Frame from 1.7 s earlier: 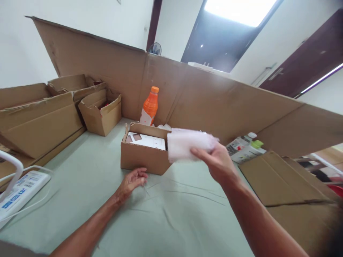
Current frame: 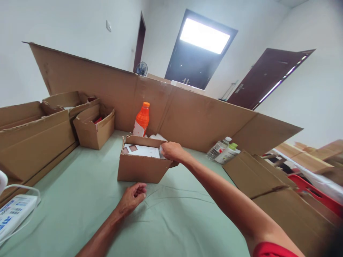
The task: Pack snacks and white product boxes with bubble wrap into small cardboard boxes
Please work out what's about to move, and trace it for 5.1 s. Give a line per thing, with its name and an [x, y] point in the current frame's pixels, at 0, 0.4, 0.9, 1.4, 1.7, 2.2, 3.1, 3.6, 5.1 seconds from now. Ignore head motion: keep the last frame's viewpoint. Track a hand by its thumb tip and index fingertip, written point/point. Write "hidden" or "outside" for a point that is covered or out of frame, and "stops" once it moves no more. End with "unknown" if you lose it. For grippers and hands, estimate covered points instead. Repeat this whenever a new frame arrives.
cardboard box with white product box: [145, 161] [145, 161] [151, 164] [83, 159] [76, 156] [66, 156] stops
cardboard box with purple-white packs: hidden hidden hidden hidden hidden hidden [308, 233] [276, 239] [161, 166]
left hand: [147, 195]/[147, 188] [143, 195]/[142, 189] [133, 177]/[124, 164] [79, 195]/[51, 187] [76, 193]/[53, 186] [91, 203]/[78, 193] outside [163, 243]/[165, 228] [142, 179]/[135, 171]
right hand: [163, 151]/[163, 152] [171, 148]/[171, 150] [163, 176]/[163, 174] [108, 159]/[107, 148] [96, 165]/[96, 152] [95, 204]/[90, 197] [295, 210]/[308, 211] [256, 222]/[253, 221] [184, 174]/[179, 174]

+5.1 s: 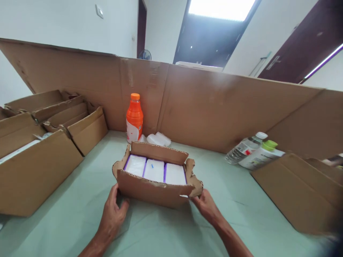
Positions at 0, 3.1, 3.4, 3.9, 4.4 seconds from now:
cardboard box with purple-white packs: [155, 177] hidden [147, 176] [148, 177] [156, 170]
bubble wrap sheet: hidden [194, 174] [197, 181] [204, 217] [204, 217]
right hand: [187, 190]/[181, 189] [198, 174]/[193, 164] [201, 179]/[196, 178] [210, 222]/[202, 210] [183, 191]/[179, 176]

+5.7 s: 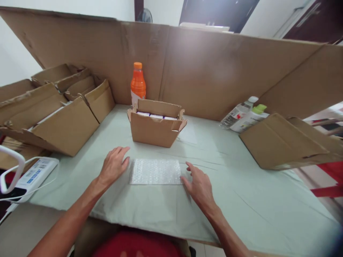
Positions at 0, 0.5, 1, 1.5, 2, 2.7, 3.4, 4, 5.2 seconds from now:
cardboard box with purple-white packs: [156, 125] [156, 125] [156, 125] [156, 125] [156, 125] [156, 125] [113, 114] [114, 104] [114, 104]
bubble wrap sheet: [155, 172] [157, 171] [158, 171] [160, 108] [157, 117] [113, 95] stops
left hand: [128, 159]/[132, 151] [137, 174]/[142, 171] [136, 172]/[137, 169] [135, 104]/[141, 106] [147, 106]/[145, 106] [131, 131]/[125, 121] [120, 142]/[110, 133] [124, 130]/[117, 121] unknown
right hand: [181, 175]/[182, 165] [183, 176]/[181, 171] [177, 172]/[177, 163] [185, 109]/[179, 111] [178, 118]/[176, 120] [185, 142]/[182, 137] [126, 121]/[128, 113] [128, 141]/[124, 135] [191, 144]/[188, 138]

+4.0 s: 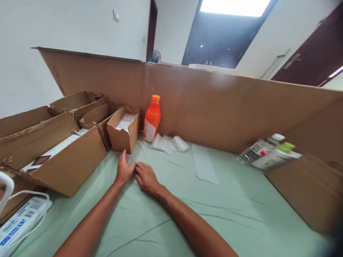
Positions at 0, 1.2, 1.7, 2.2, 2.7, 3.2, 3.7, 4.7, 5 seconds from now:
bubble wrap sheet: [204, 163] [205, 164] [216, 145] [194, 142] [172, 139] stops
cardboard box with white product box: [308, 191] [308, 191] [308, 191] [308, 191] outside outside [239, 256] [177, 174] [175, 174]
rolled bubble wrap strip: [179, 144] [179, 144] [179, 144] [179, 144] [179, 144] [179, 144] [179, 144] [179, 144] [191, 141]
right hand: [135, 176]/[131, 168] [211, 186]/[206, 177] [216, 146]/[211, 147] unknown

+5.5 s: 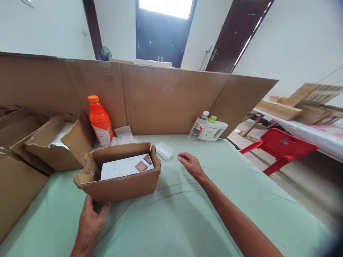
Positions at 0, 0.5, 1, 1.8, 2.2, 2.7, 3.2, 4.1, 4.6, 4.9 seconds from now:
cardboard box with white product box: [122, 174] [131, 160] [128, 161] stops
rolled bubble wrap strip: [164, 151] [164, 151] [168, 178] outside outside outside outside [131, 252] [127, 246] [129, 241]
left hand: [109, 199]/[101, 192] [117, 181]/[108, 173] [103, 231]/[100, 215] outside/[129, 235] [122, 254]/[119, 227] [120, 210]/[129, 198] outside outside outside outside
right hand: [178, 158]/[176, 157] [161, 165]/[158, 156] [178, 186]/[176, 177] outside/[162, 231] outside/[149, 252] outside outside outside outside outside

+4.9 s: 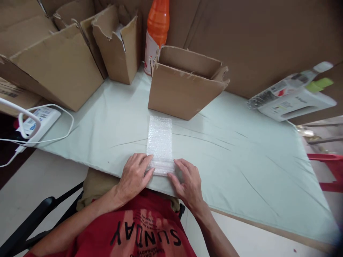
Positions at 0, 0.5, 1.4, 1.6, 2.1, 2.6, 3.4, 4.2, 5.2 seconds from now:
cardboard box with white product box: [185, 83] [185, 83] [185, 83] [185, 83] [185, 83] [185, 83] [185, 83] [185, 83] [195, 94]
rolled bubble wrap strip: [160, 146] [160, 149] [158, 151] [155, 161] [167, 157] [237, 60] [166, 61] [166, 73] [170, 82]
left hand: [151, 166]/[154, 157] [148, 165]/[153, 156] [147, 158]/[141, 142] [153, 162]/[151, 144] [157, 169]/[171, 159] [158, 110]/[151, 88] [157, 115]/[153, 93] [157, 115]/[153, 93] [166, 114]/[160, 94]
right hand: [170, 173]/[171, 162] [168, 172]/[167, 162] [163, 160]/[162, 152] [165, 166]/[167, 152] [174, 164]/[175, 148] [249, 61]/[251, 50] [182, 47]/[167, 61] [171, 69]/[159, 75] [202, 111]/[205, 107]

